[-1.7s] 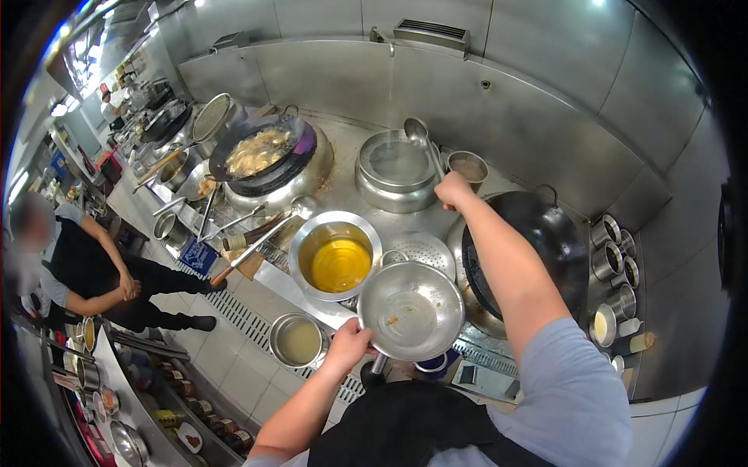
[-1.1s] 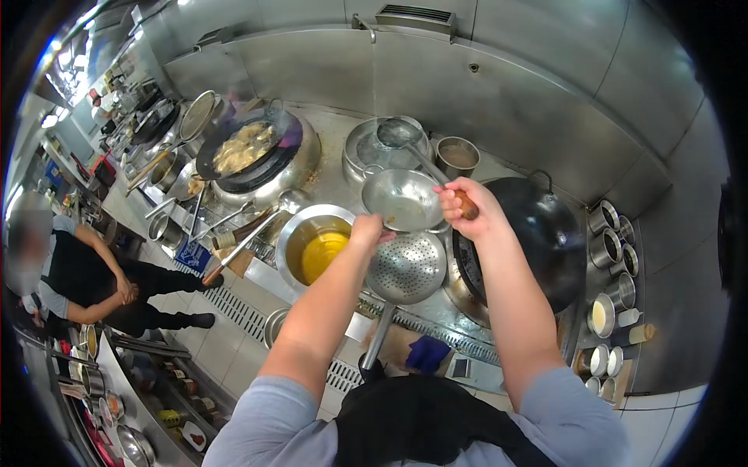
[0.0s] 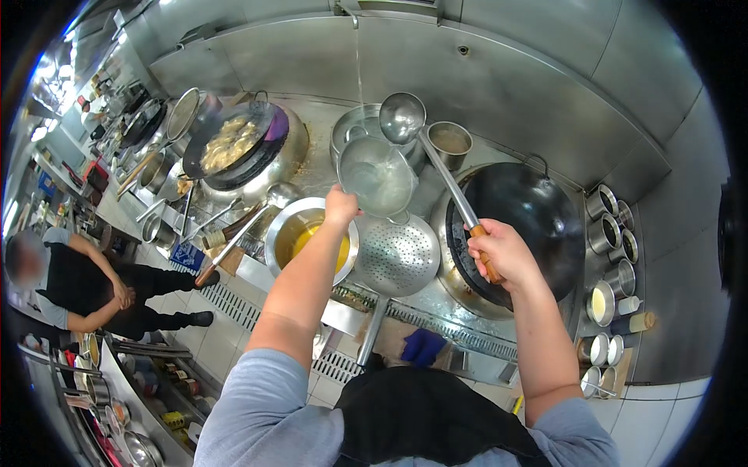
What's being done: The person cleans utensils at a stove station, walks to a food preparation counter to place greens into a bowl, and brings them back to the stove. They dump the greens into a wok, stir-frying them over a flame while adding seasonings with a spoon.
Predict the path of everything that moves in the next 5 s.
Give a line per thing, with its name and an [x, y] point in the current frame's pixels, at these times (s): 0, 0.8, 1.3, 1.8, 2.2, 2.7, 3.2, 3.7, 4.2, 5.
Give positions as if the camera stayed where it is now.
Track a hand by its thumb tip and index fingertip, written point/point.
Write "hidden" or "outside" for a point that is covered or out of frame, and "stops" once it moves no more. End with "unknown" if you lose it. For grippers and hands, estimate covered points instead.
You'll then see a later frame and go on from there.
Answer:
two-handled steel bowl: [375, 176] [350, 148] [350, 172] [364, 169] [385, 173] [361, 150] [356, 126] [398, 168] [411, 171] [307, 334]
steel ladle with wooden handle: [442, 175] [409, 155] [421, 156] [429, 171] [438, 168] [454, 183] [484, 224] [481, 227] [483, 231] [421, 317]
left hand: [351, 194]/[352, 190] [328, 162]/[322, 162] [332, 174]/[339, 183] [339, 190]/[341, 185] [356, 197]/[360, 194] [334, 165]/[329, 156] [320, 147]/[317, 139] [360, 181]/[359, 171] [372, 187]/[370, 179] [293, 390]/[292, 379]
right hand: [469, 241]/[463, 232] [421, 188]/[425, 191] [443, 188]/[436, 187] [458, 230]/[453, 228] [464, 243]/[467, 246] [476, 263]/[473, 258] [534, 312]/[536, 283] [525, 312]/[527, 283] [524, 314]/[527, 285] [437, 359]/[431, 354]

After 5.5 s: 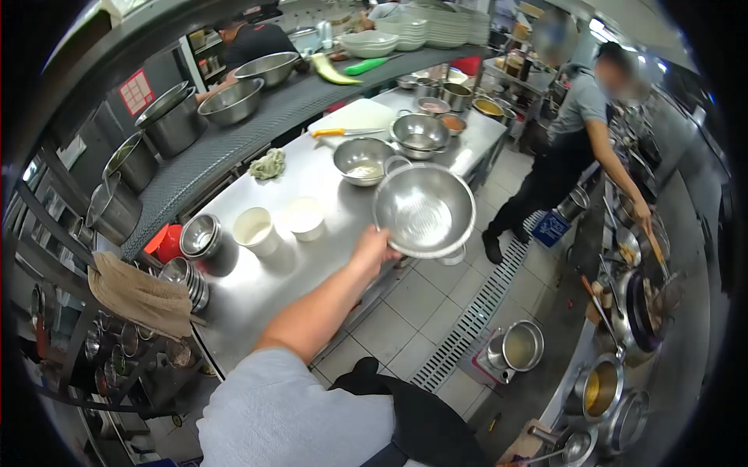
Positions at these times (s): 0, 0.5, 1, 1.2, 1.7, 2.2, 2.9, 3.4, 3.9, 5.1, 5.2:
two-handled steel bowl: [424, 210] [360, 149] [366, 155] stops
left hand: [390, 232]/[392, 228] [347, 170]/[349, 171] [295, 240]/[300, 237] [206, 248]/[207, 237] [113, 321]/[95, 325] [127, 307]/[119, 301] [159, 340]/[160, 318] [144, 336]/[138, 322] [141, 306]/[149, 307] [181, 326]/[182, 319] [173, 327]/[180, 319]
right hand: [519, 447]/[522, 445] [467, 419]/[483, 412] [461, 416]/[469, 404] [469, 381]/[472, 370] [440, 383]/[441, 371] [363, 330]/[364, 314] [160, 335]/[158, 312] [171, 320]/[169, 298] [206, 334]/[208, 328] [221, 330]/[230, 328] [221, 329]/[229, 326]

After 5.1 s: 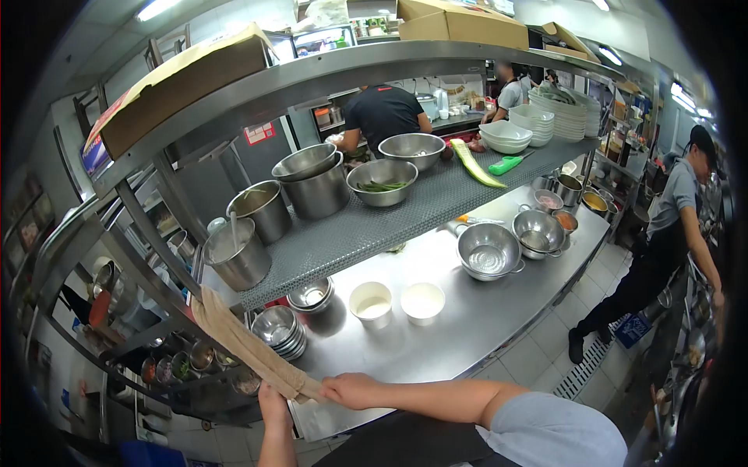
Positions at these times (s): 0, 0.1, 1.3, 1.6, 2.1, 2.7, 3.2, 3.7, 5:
beige towel: [250, 348] [249, 348] [251, 342] [254, 346] [252, 344] [244, 334] [246, 344] [248, 350] [241, 332]
left hand: [277, 377]/[280, 370] [269, 375]/[278, 369] [275, 368]/[290, 353] [285, 384]/[300, 377] [238, 353]/[252, 336] [253, 375]/[258, 361] [245, 352]/[255, 337] [230, 373]/[246, 352] [354, 424]/[365, 427]
right hand: [321, 393]/[329, 392] [321, 392]/[328, 390] [281, 362]/[281, 353] [300, 369]/[299, 355] [312, 364]/[305, 341] [283, 373]/[283, 358] [277, 369]/[278, 346] [252, 329]/[257, 308] [390, 446]/[398, 445]

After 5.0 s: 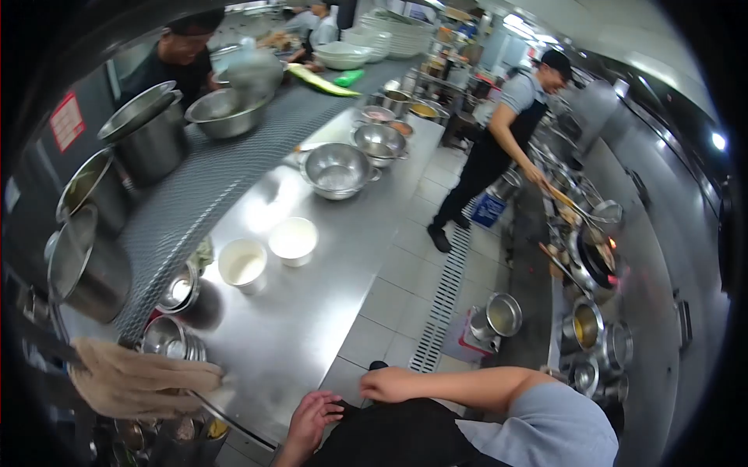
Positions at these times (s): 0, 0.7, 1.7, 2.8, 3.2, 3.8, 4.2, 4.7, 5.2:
left hand: [317, 398]/[327, 393] [326, 403]/[317, 396] [325, 444]/[315, 439] [370, 390]/[365, 384] [342, 351]/[339, 344] [295, 404]/[293, 404] [262, 412]/[258, 409] [269, 403]/[248, 400] [276, 397]/[251, 393]
right hand: [363, 395]/[367, 390] [445, 460]/[444, 460] [471, 466]/[479, 463] [472, 439]/[470, 447] [433, 367]/[435, 369] [332, 190]/[340, 195] [328, 191]/[338, 194] [324, 188]/[333, 195] [324, 209]/[323, 198]

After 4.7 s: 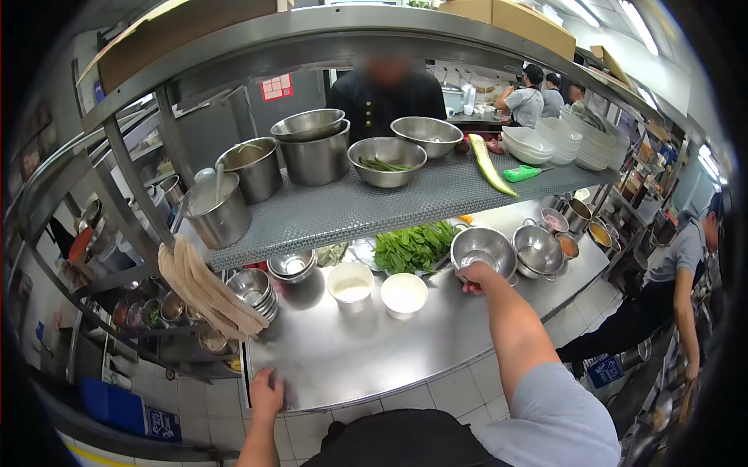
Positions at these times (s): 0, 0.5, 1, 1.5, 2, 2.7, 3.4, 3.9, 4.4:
right hand: [458, 268]/[462, 279] [445, 286]/[453, 276] [444, 336]/[454, 317] stops

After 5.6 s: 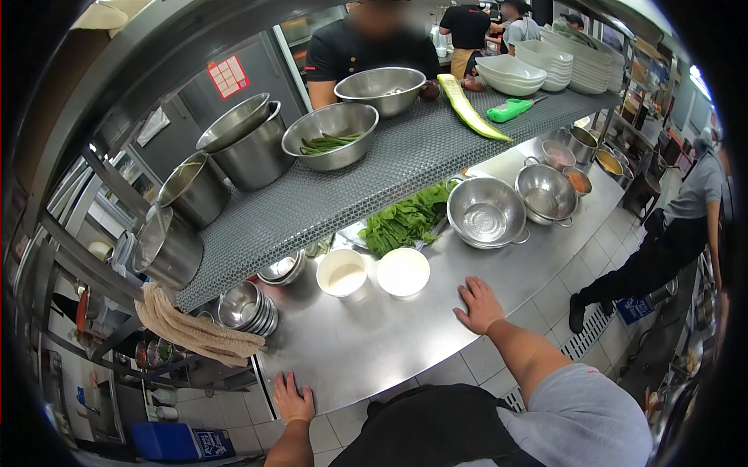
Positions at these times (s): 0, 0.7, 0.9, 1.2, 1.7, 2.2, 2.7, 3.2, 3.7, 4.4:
white paper tub: [341, 273] [341, 273] [341, 273] [341, 273] [341, 273] [341, 273] [315, 295] [310, 306] stops
white paper tub: [402, 272] [402, 272] [402, 272] [402, 272] [402, 272] [404, 271] [367, 297] [363, 313] [309, 279] [307, 297]
right hand: [457, 310]/[462, 287] [457, 310]/[462, 287] [457, 310]/[462, 287] [457, 311]/[462, 287] [455, 291]/[459, 271] [362, 276]/[370, 246] [327, 319]/[329, 297] [385, 333]/[385, 319] [326, 306]/[330, 293] [457, 305]/[462, 281]

